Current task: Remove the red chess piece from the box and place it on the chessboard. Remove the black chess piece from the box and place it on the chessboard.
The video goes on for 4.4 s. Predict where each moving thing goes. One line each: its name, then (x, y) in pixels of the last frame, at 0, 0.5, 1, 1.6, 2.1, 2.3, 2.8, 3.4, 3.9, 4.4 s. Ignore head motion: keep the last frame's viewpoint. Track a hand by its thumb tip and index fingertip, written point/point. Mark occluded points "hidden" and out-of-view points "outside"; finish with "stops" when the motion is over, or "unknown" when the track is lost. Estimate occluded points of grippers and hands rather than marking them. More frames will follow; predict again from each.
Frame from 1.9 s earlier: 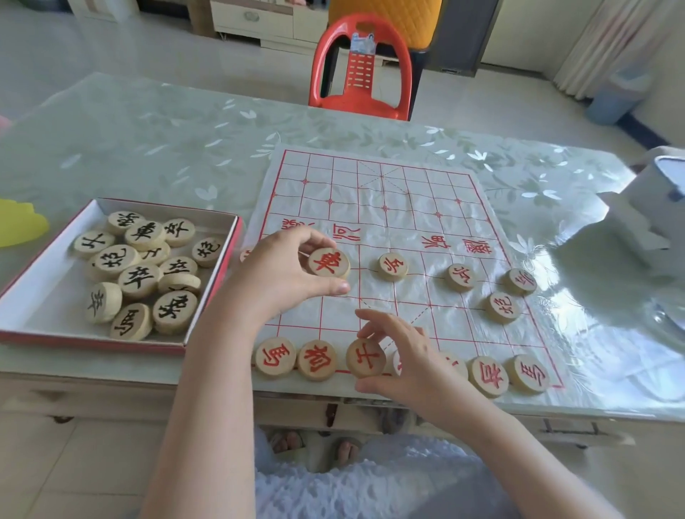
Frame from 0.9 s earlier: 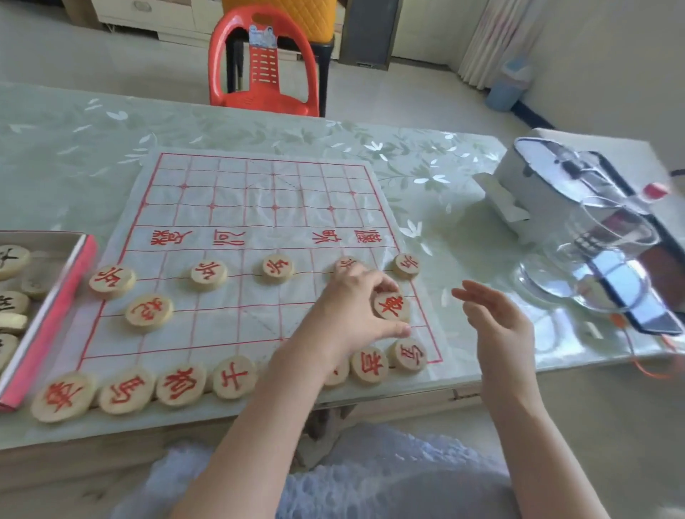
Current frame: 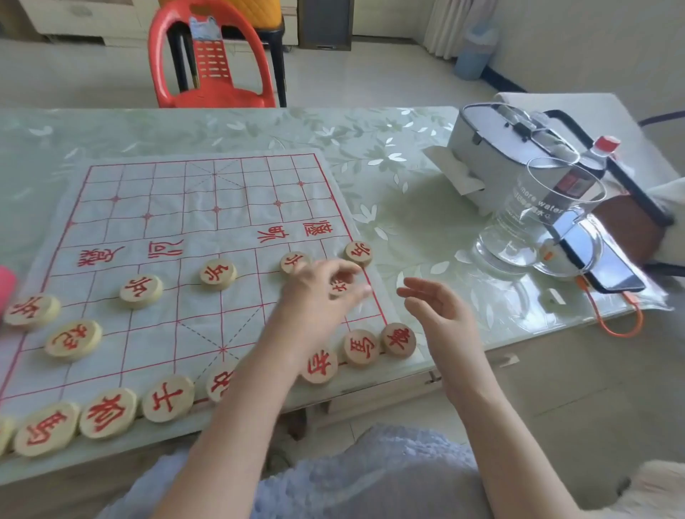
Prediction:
black soldier chess piece: outside outside hidden hidden outside outside outside outside (69, 207) (142, 211)
black elephant chess piece: outside outside outside outside outside outside outside (26, 300) (145, 217) (188, 203)
left hand: (374, 284)/(365, 266) (25, 298)/(30, 286) outside outside outside outside outside outside (101, 216)/(73, 192) (161, 217)/(139, 197)
right hand: (408, 299)/(401, 278) (255, 302)/(249, 280) (35, 350)/(22, 328) outside outside outside outside (6, 325)/(10, 274) (125, 232)/(140, 194) (169, 213)/(184, 182)

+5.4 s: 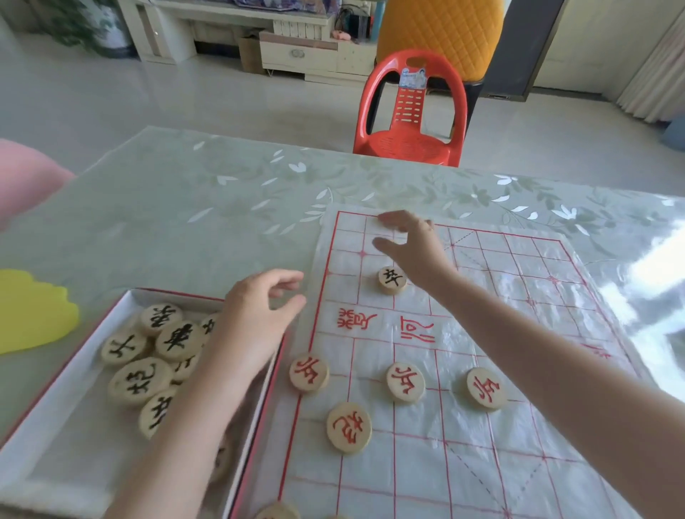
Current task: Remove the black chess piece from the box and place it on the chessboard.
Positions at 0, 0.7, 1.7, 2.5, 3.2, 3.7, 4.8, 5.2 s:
black soldier chess piece: (158, 413) (162, 422) (311, 280) (328, 270) stops
black soldier chess piece: hidden (216, 414) (396, 298) (475, 281) (460, 287) stops
black soldier chess piece: (209, 384) (209, 384) (209, 384) (209, 384) (209, 384) (211, 389) (389, 296) (539, 293)
black cannon chess piece: (250, 358) (250, 358) (250, 358) (250, 358) (250, 358) (245, 356) (365, 251) (365, 251)
left hand: (303, 294)/(307, 273) (178, 443)/(180, 377) (328, 300)/(320, 260) (333, 297)/(328, 270) (178, 425)/(187, 385) (227, 407)/(215, 363) (410, 318)/(399, 277) (560, 304)/(539, 274)
right hand: (375, 239)/(378, 216) (204, 421)/(199, 372) (378, 301)/(384, 281) (463, 280)/(472, 263) (258, 378)/(243, 340) (248, 362)/(238, 330) (444, 269)/(443, 247) (609, 344)/(597, 320)

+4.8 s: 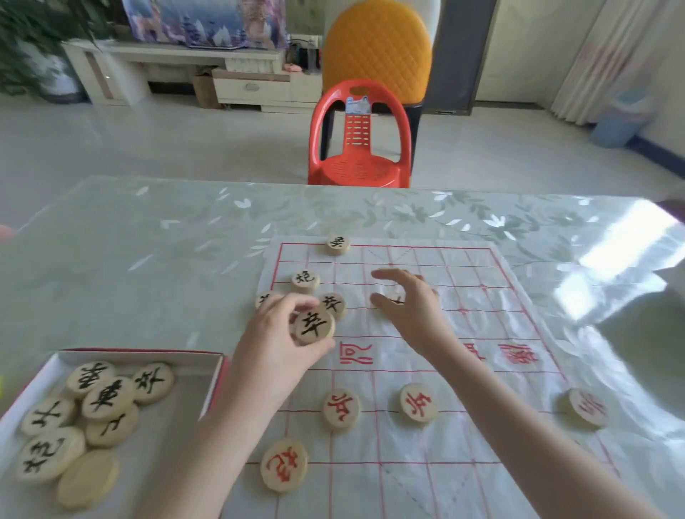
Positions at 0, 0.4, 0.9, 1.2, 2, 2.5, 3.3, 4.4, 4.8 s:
black soldier chess piece: (312, 325) (462, 301) stops
black horse chess piece: outside outside outside outside outside (114, 489) (471, 282) (463, 244) (463, 244)
black chariot chess piece: hidden hidden hidden hidden outside (227, 426) (522, 275) (491, 246) (491, 246)
left hand: (334, 344)/(320, 306) (480, 310)/(461, 283) (464, 306)/(447, 278) (267, 389)/(276, 360) outside/(98, 510) (171, 496)/(153, 433) (496, 301)/(474, 268) (401, 295)/(402, 281) (182, 425)/(198, 388)
right hand: (370, 290)/(369, 270) (516, 343)/(503, 323) (479, 353)/(467, 332) (424, 366)/(413, 341) outside/(153, 497) (215, 445)/(203, 418) (511, 283)/(517, 262) (451, 294)/(439, 276) (281, 399)/(262, 375)

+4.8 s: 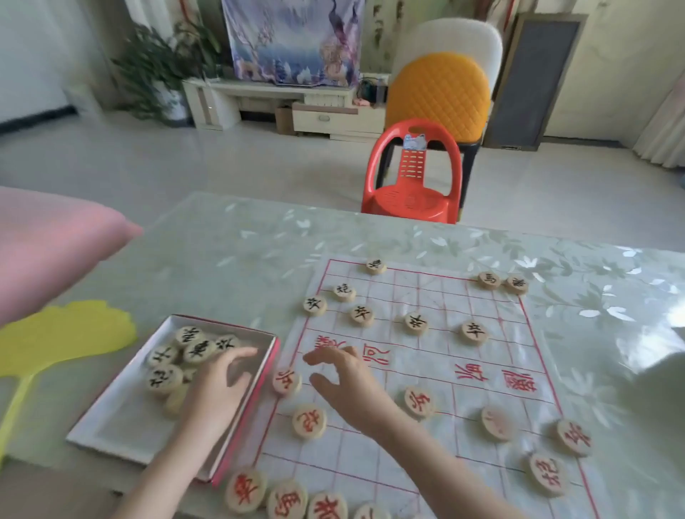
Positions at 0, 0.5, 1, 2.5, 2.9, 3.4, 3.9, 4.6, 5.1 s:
black chariot chess piece: (199, 351) (199, 347) (191, 365) (381, 303) (328, 255) stops
black soldier chess piece: (226, 345) (221, 348) (235, 354) (529, 340) stops
black horse chess piece: (178, 400) (178, 400) (178, 400) (178, 400) (178, 400) (178, 400) (178, 400) (187, 403) (185, 422)
left hand: (245, 377)/(258, 354) (204, 365)/(205, 339) (203, 376)/(205, 344) (399, 319)/(391, 292) (342, 265)/(329, 248) (339, 253)/(320, 240) (187, 366)/(193, 346) (201, 412)/(187, 389) (183, 410)/(181, 402)
right hand: (313, 370)/(302, 352) (240, 363)/(220, 330) (227, 355)/(234, 333) (499, 329)/(504, 308) (412, 308)/(404, 294) (405, 315)/(399, 301) (349, 338)/(345, 321) (208, 379)/(198, 364) (217, 384)/(212, 362)

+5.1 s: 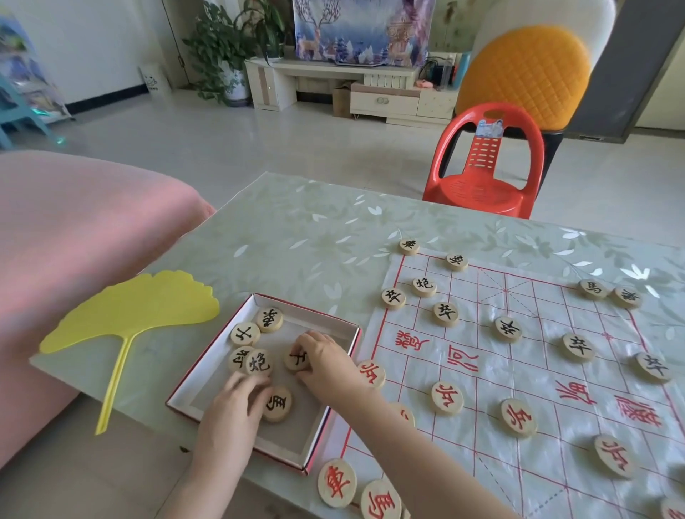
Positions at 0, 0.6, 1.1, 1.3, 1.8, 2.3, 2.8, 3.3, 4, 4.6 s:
black horse chess piece: (276, 403) (308, 353) (437, 280) (449, 275) (436, 250) (431, 256) stops
black advisor chess piece: (298, 360) (350, 333) (487, 293) (501, 286) (487, 265) stops
black cannon chess piece: (258, 362) (258, 362) (258, 362) (258, 362) (258, 362) (258, 362) (258, 362) (258, 362) (318, 335) (557, 330)
black general chess piece: (240, 358) (240, 358) (240, 358) (240, 358) (240, 358) (240, 358) (240, 358) (243, 364) (269, 342) (485, 304)
left hand: (273, 390)/(270, 382) (320, 376)/(315, 339) (446, 297)/(444, 267) (456, 293)/(456, 263) (445, 262)/(437, 240) (444, 261)/(426, 240) (349, 288)/(356, 273) (265, 385)/(258, 358) (276, 362)/(276, 325) (501, 317)/(495, 285)
right hand: (303, 369)/(297, 346) (341, 345)/(351, 305) (478, 306)/(491, 271) (492, 299)/(505, 264) (481, 268)/(495, 245) (484, 274)/(496, 252) (426, 303)/(421, 282) (303, 354)/(287, 330) (307, 352)/(317, 314) (531, 346)/(544, 319)

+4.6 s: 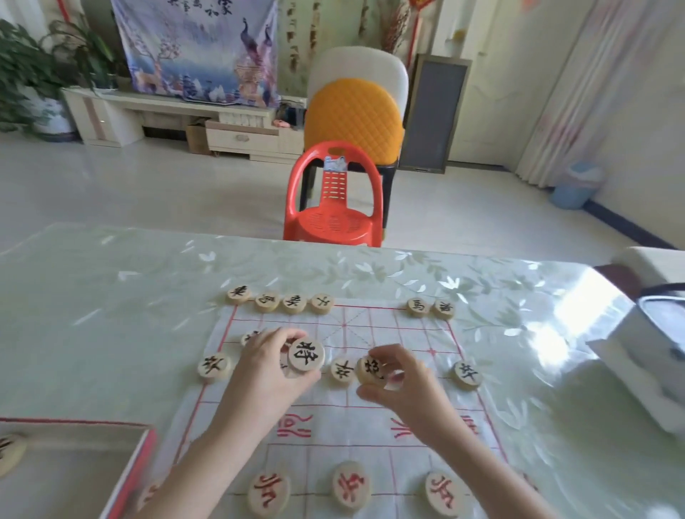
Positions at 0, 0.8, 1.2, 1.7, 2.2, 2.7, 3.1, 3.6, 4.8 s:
black cannon chess piece: (374, 369) (433, 346) stops
black general chess piece: (306, 354) (367, 307) (348, 297) (346, 303) stops
black advisor chess piece: outside outside outside outside outside outside outside (19, 472) (373, 305)
black elephant chess piece: (6, 453) (6, 453) (6, 453) (6, 453) (6, 453) (6, 453) (57, 445) (132, 435) (397, 306)
left hand: (320, 368)/(309, 331) (381, 316)/(368, 297) (361, 302)/(346, 283) (356, 303)/(343, 284) (243, 384)/(253, 369) outside outside (55, 492)/(38, 440) (383, 305)/(369, 290)
right hand: (355, 392)/(366, 356) (437, 336)/(437, 315) (436, 336)/(431, 318) (418, 350)/(413, 333) (335, 384)/(327, 361) (71, 493)/(48, 448) (27, 480)/(13, 451) (100, 447)/(118, 401) (386, 312)/(390, 291)

